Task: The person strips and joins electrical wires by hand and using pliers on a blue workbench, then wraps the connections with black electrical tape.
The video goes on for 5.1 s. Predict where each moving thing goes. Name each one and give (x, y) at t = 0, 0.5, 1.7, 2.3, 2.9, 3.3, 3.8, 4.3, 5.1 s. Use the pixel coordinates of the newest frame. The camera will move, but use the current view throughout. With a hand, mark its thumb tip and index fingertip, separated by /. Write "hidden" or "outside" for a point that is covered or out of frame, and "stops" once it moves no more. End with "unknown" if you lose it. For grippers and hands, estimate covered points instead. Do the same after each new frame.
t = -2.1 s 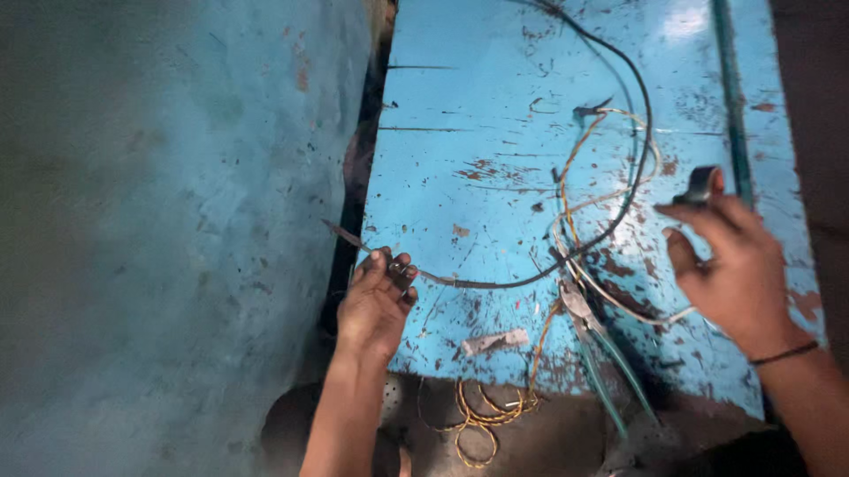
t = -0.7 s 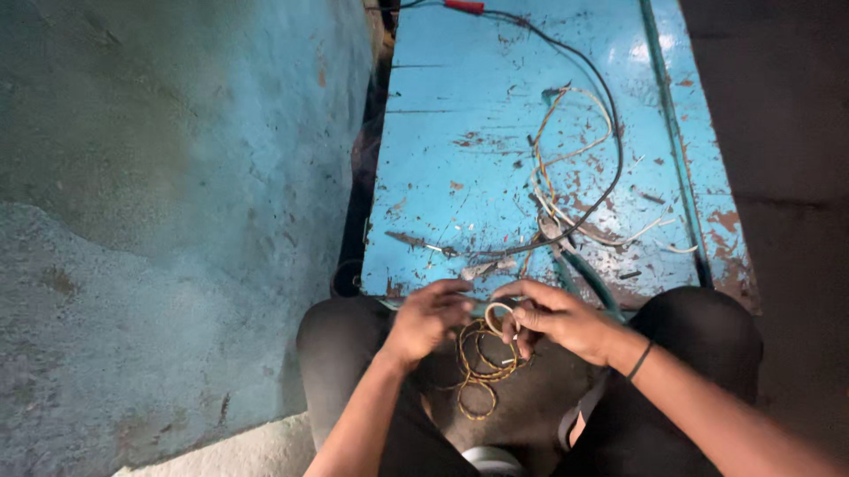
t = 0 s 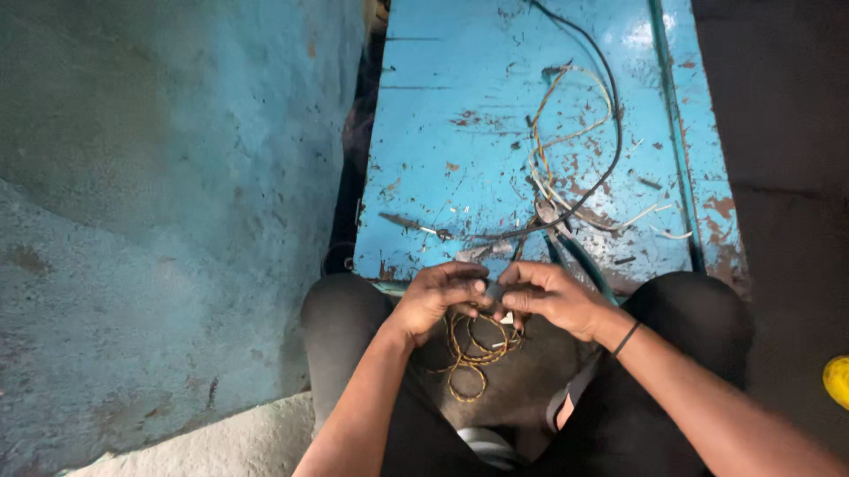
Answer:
left hand: (478, 286)/(484, 273) (463, 276)/(486, 294) (484, 295)/(477, 299) (478, 305)/(472, 305) (473, 308)/(475, 294) (475, 319)/(476, 298) (479, 307)/(479, 288) (489, 301)/(485, 291) (486, 313)/(472, 303)
right hand: (506, 300)/(498, 297) (505, 292)/(497, 296) (503, 306)/(507, 312) (497, 310)/(494, 317) (495, 309)/(492, 309) (491, 311)/(495, 318) (503, 314)/(502, 306) (502, 315)/(503, 303) (499, 322)/(503, 310)

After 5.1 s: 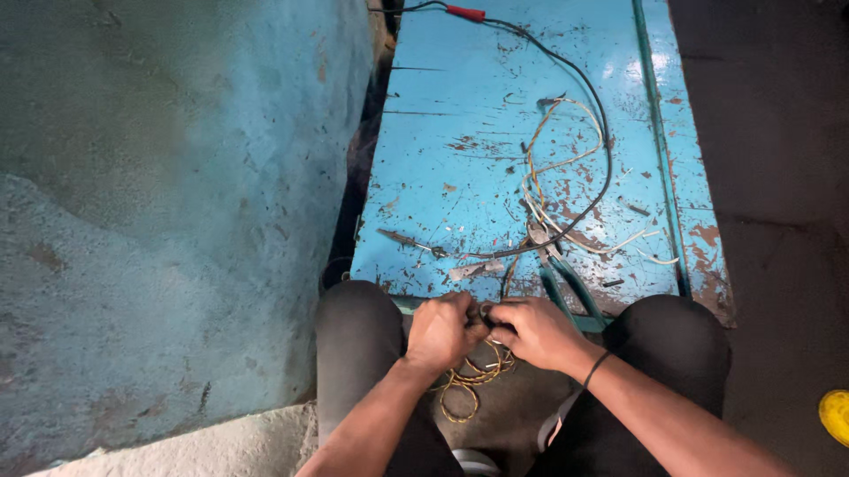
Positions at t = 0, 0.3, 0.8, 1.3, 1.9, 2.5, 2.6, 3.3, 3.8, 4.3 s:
roll of black electrical tape: (484, 314) (483, 311) (487, 311) (493, 305) (483, 249) (486, 246) (485, 243) (481, 250) (482, 257) (484, 261)
left hand: (481, 325)/(468, 316) (479, 319)/(471, 311) (478, 319)/(472, 311) (481, 313)/(470, 304) (463, 257)/(461, 249) (460, 249)/(465, 246) (454, 240)/(458, 237) (465, 256)/(462, 253) (453, 250)/(454, 248) (450, 261)/(452, 262)
right hand: (494, 335)/(498, 323) (492, 330)/(498, 317) (491, 331)/(498, 319) (495, 322)/(502, 307) (481, 267)/(491, 256) (481, 259)/(498, 256) (485, 258)/(501, 257) (477, 267)/(491, 263) (486, 274)/(503, 274) (475, 277)/(483, 269)

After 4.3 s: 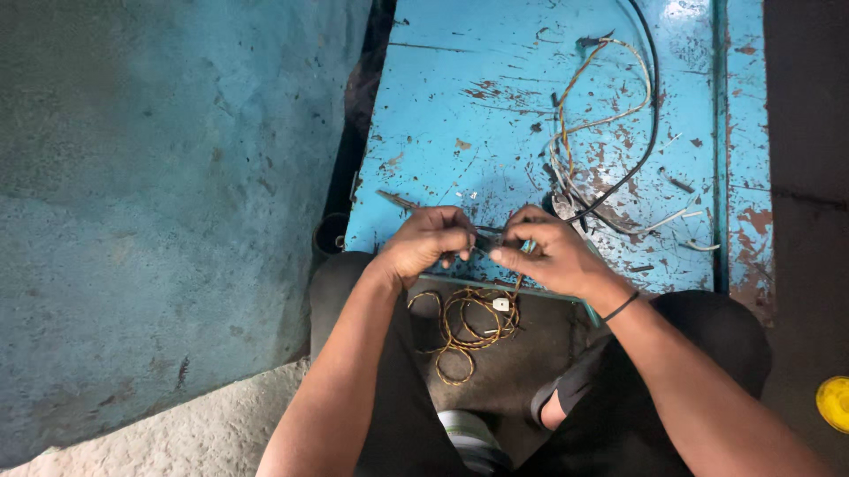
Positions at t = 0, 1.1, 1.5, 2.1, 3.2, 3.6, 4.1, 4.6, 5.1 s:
roll of black electrical tape: (507, 242) (511, 243) (521, 262) (529, 229) (476, 269) (473, 277) (488, 232) (481, 207) (474, 181)
strip of black tape: hidden hidden hidden hidden hidden hidden hidden (514, 299) (532, 229)
left hand: (468, 241)/(470, 242) (439, 219)/(436, 224) (446, 215)/(447, 221) (492, 246)/(491, 257) (471, 265)/(468, 262) (474, 270)/(469, 263) (508, 205)/(481, 228) (435, 104)/(417, 120) (480, 161)/(455, 134)
right hand: (496, 260)/(505, 250) (521, 234)/(509, 240) (519, 240)/(523, 269) (552, 205)/(526, 219) (494, 295)/(477, 239) (490, 297)/(489, 281) (506, 245)/(517, 244) (509, 302)/(514, 302) (557, 215)/(558, 210)

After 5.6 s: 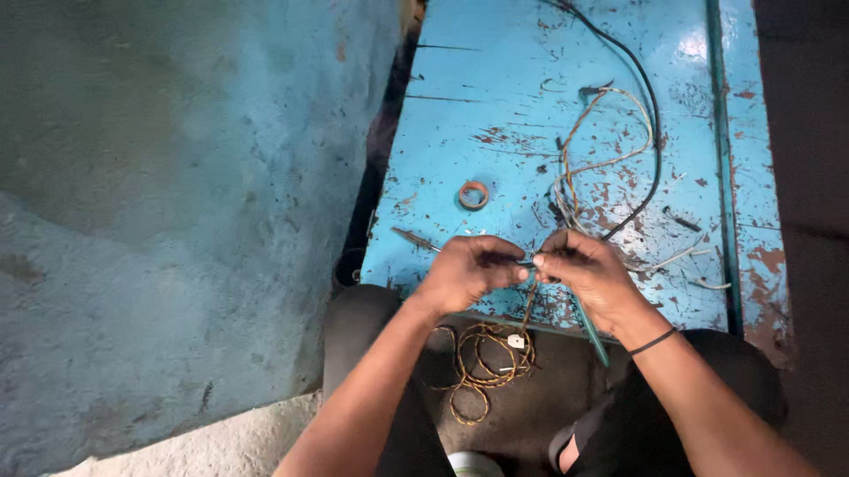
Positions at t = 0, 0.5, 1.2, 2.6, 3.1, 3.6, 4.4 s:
black cable with test probes: (658, 172) (658, 172) (658, 172) (658, 172) (658, 172) (659, 176) (637, 179)
strip of black tape: (527, 262) (515, 283) (497, 275) (485, 274) (521, 292) (529, 297) (501, 318)
left hand: (523, 277)/(518, 260) (508, 296)/(513, 290) (472, 273)/(470, 269) (468, 282)/(460, 265) (443, 262)/(448, 247) (456, 272)/(447, 258) (478, 336)/(468, 312)
right hand: (541, 260)/(543, 259) (522, 295)/(525, 291) (536, 281)/(530, 284) (511, 295)/(507, 290) (520, 279)/(516, 278) (528, 283)/(521, 281) (508, 310)/(501, 303)

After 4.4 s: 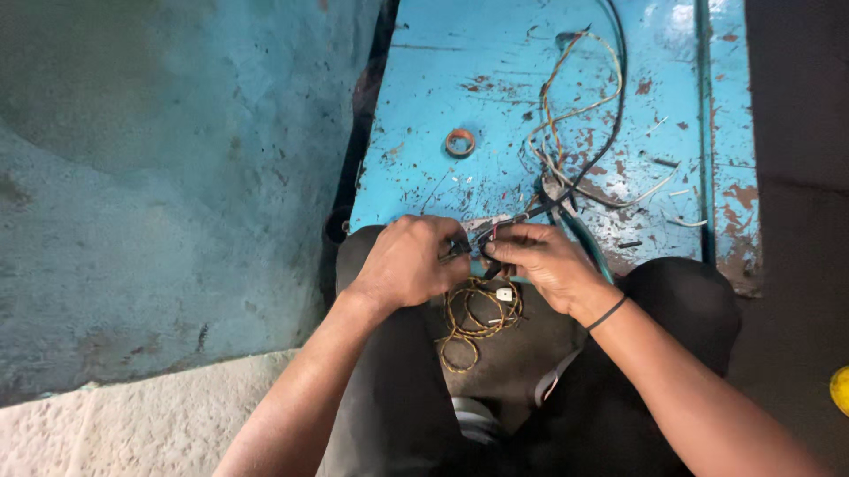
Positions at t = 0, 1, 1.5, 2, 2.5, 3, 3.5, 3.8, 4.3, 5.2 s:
strip of black tape: (488, 257) (483, 250) (479, 248) (485, 256) (477, 233) (481, 249) (468, 241) (457, 237) (477, 244) (481, 228)
left hand: (463, 263)/(455, 243) (460, 256)/(455, 231) (460, 256)/(472, 224) (457, 255)/(468, 229) (460, 262)/(466, 233) (469, 250)/(463, 237) (462, 249)/(464, 234) (460, 247)/(462, 230) (462, 256)/(461, 233) (468, 241)/(456, 236)
right hand: (495, 249)/(489, 244) (498, 237)/(487, 237) (494, 246)/(484, 235) (493, 246)/(488, 246) (508, 223)/(501, 233) (511, 240)/(496, 223) (505, 243)/(499, 231) (482, 264)/(485, 233) (483, 258)/(490, 250) (490, 250)/(491, 225)

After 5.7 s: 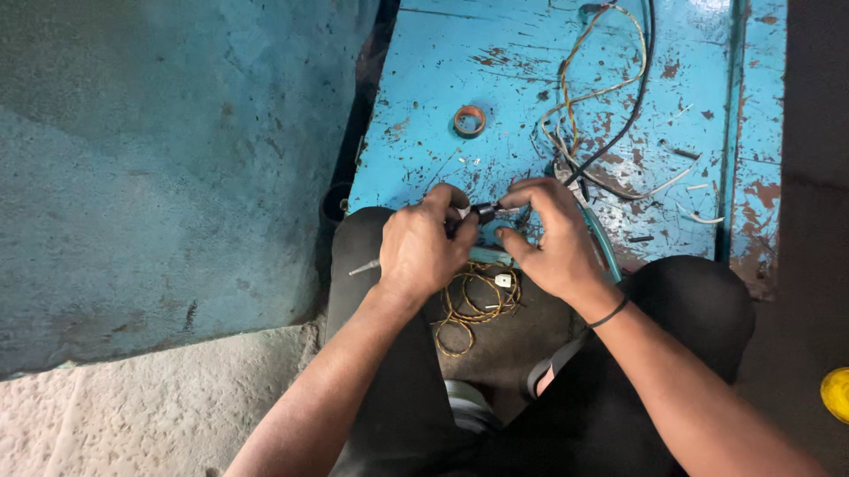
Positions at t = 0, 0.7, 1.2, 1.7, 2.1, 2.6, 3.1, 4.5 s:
left hand: (473, 217)/(456, 207) (479, 218)/(457, 219) (473, 236)/(466, 216) (473, 241)/(465, 223) (472, 240)/(462, 221) (472, 242)/(462, 219) (470, 240)/(468, 222) (459, 237)/(464, 221)
right hand: (504, 232)/(510, 203) (504, 226)/(502, 189) (500, 213)/(504, 204) (501, 213)/(511, 202) (508, 228)/(507, 220) (491, 246)/(493, 227) (494, 245)/(493, 226) (489, 230)/(483, 213)

